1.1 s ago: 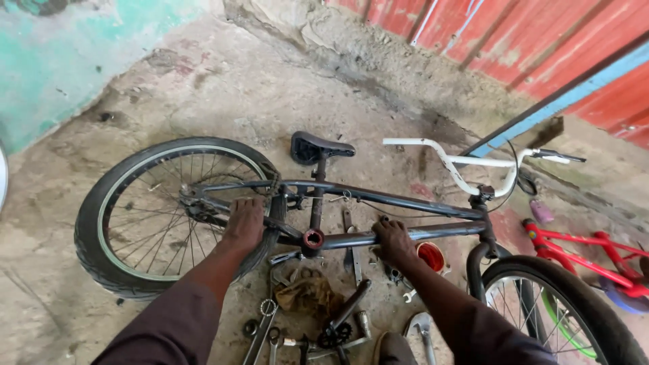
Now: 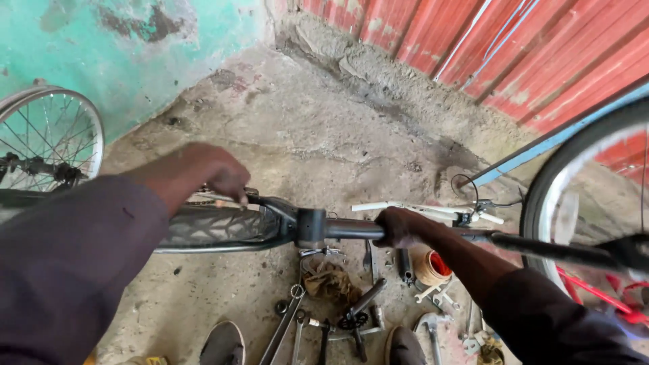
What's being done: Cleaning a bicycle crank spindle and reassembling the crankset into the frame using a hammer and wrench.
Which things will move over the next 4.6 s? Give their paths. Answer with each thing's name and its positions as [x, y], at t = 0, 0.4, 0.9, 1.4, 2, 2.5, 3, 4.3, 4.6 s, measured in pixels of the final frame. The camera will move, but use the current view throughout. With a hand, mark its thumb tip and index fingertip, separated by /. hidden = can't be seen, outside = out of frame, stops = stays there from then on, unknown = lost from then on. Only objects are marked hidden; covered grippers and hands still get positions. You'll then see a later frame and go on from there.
black BMX bicycle with white handlebars: [350, 229] [338, 207] [339, 199] [340, 204] [342, 207] [343, 188] [341, 171] [357, 205] [363, 202]
left hand: [242, 200]/[225, 201] [261, 183]/[251, 190] [247, 224]/[229, 222] [245, 224]/[228, 225] [246, 220]/[226, 222] [241, 206]/[231, 201] [248, 197]/[231, 200] [278, 229]/[260, 227] [274, 226]/[259, 223]
right hand: [376, 246]/[382, 242] [366, 222]/[375, 216] [367, 208]/[371, 196] [495, 170]/[491, 185] [508, 193]/[516, 203] [542, 133]/[538, 147] [523, 109]/[521, 125] [529, 145]/[521, 157] [489, 170]/[527, 176]

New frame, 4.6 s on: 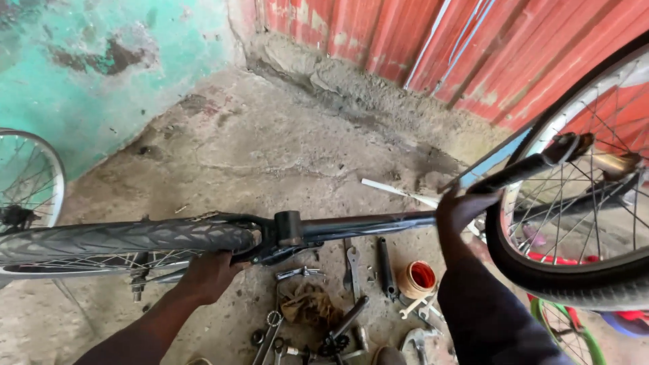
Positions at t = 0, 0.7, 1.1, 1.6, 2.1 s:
black BMX bicycle with white handlebars: [335, 226] [322, 227] [309, 216] [300, 188] [300, 194]
left hand: [243, 262]/[229, 259] [230, 267]/[215, 270] [215, 259]/[200, 264] [214, 241]/[201, 241] [220, 234]/[205, 232]
right hand: [455, 182]/[491, 186] [575, 196]/[568, 196] [550, 145]/[549, 155] [512, 105]/[503, 124] [480, 114]/[486, 124]

